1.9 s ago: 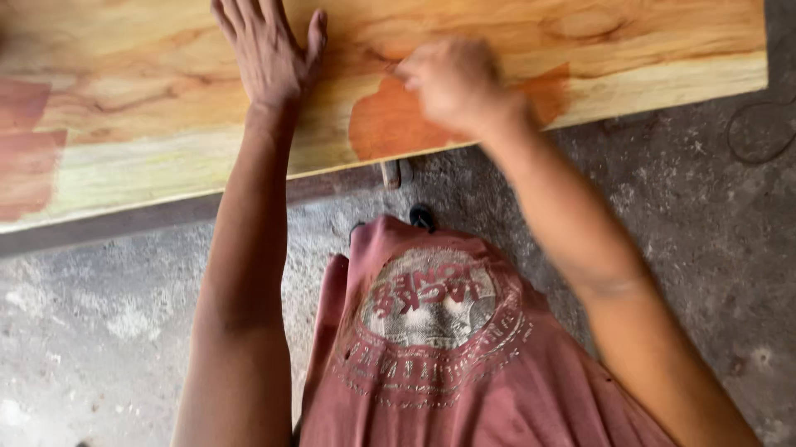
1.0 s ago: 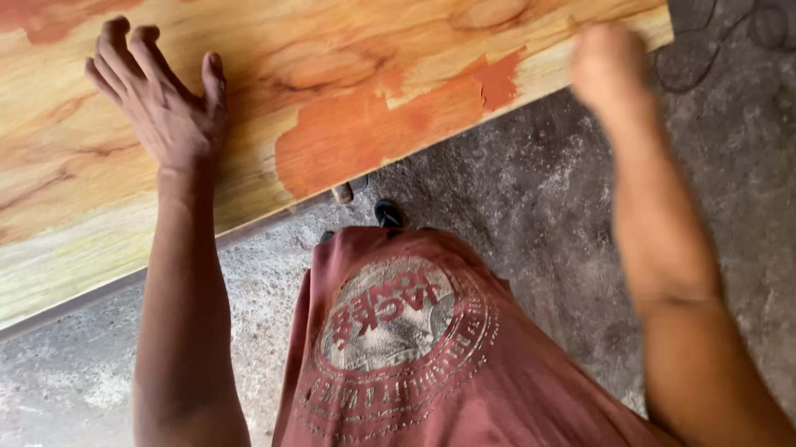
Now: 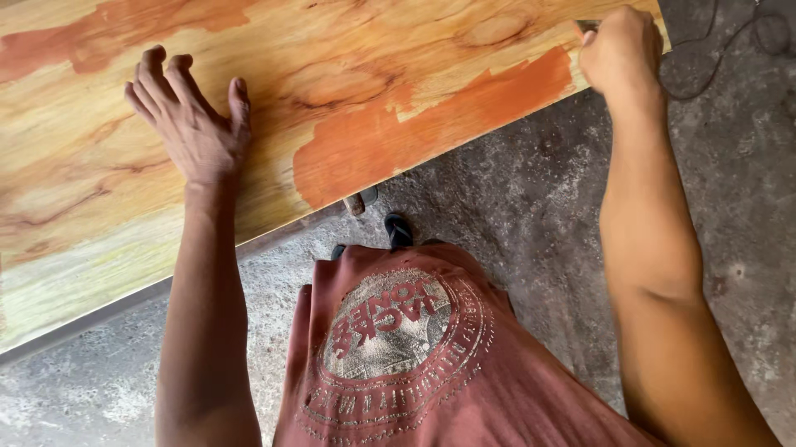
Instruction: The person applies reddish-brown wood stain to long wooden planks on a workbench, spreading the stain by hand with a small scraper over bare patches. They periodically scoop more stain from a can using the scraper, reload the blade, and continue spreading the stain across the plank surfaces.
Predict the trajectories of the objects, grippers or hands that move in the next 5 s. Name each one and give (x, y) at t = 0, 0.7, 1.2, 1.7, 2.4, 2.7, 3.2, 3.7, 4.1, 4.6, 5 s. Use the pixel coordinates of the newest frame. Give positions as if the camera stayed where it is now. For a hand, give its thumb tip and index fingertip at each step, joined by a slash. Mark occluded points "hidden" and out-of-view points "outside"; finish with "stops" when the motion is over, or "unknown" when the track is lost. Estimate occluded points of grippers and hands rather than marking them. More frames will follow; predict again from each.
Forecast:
flat metal scraper: (588, 27) (383, 133) (585, 130) (550, 78) (510, 93) (617, 30) (612, 48) (573, 80) (597, 65) (576, 34) (532, 40)
left hand: (231, 94)/(187, 67) (234, 81)/(188, 62) (278, 57)/(233, 26) (320, 37)/outside (319, 40)/outside (315, 44)/(274, 3) (312, 49)/(271, 3) (310, 46)/outside (303, 52)/outside (300, 47)/outside (314, 42)/outside
right hand: (554, 64)/(549, 60) (407, 143)/(403, 141) (581, 135)/(580, 114) (554, 98)/(561, 75) (539, 87)/(547, 96) (612, 44)/(628, 27) (607, 59)/(604, 67) (596, 85)/(585, 80) (614, 70)/(600, 64) (577, 57)/(582, 52) outside

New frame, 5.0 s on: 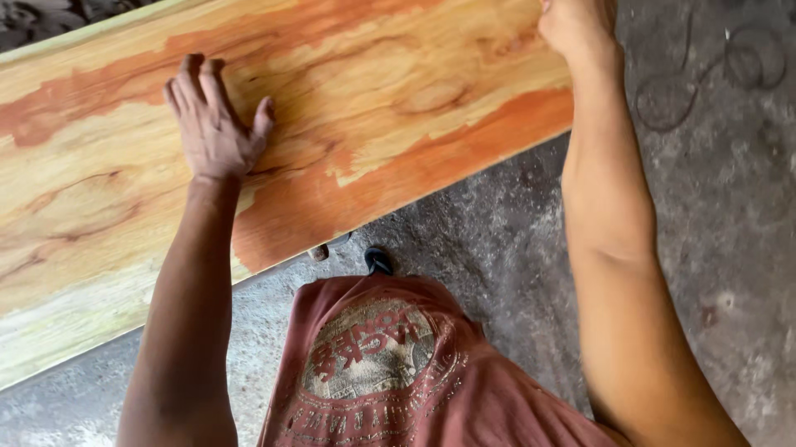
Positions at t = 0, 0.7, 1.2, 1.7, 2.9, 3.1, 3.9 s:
flat metal scraper: (481, 98) (398, 110) (557, 104) (516, 112) (151, 442) (88, 446) outside
right hand: (530, 18)/(526, 20) (419, 124)/(423, 112) (553, 121)/(548, 111) (520, 132)/(516, 120) (165, 422)/(142, 426) (83, 421)/(29, 415) outside

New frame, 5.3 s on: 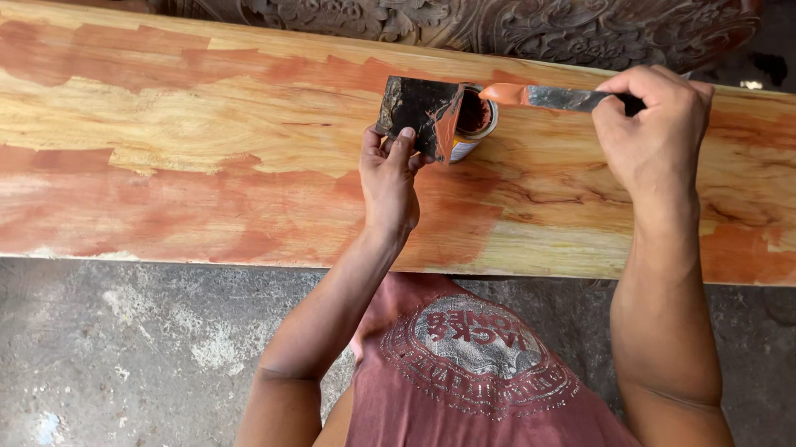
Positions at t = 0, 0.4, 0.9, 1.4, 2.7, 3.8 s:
flat metal scraper: (420, 117) (431, 108) (412, 119) (337, 148) (571, 298) (560, 224)
narrow knife with dark handle: (566, 98) (492, 138) (471, 152) (474, 105) hidden hidden
left hand: (406, 129)/(399, 124) (411, 127)/(406, 120) (391, 138)/(386, 127) (320, 174)/(316, 170) (558, 306)/(551, 297) (446, 217)/(410, 193)
right hand: (603, 100)/(591, 97) (538, 152)/(535, 145) (508, 171)/(496, 151) (483, 121)/(482, 102) (568, 313)/(553, 286) (552, 232)/(538, 215)

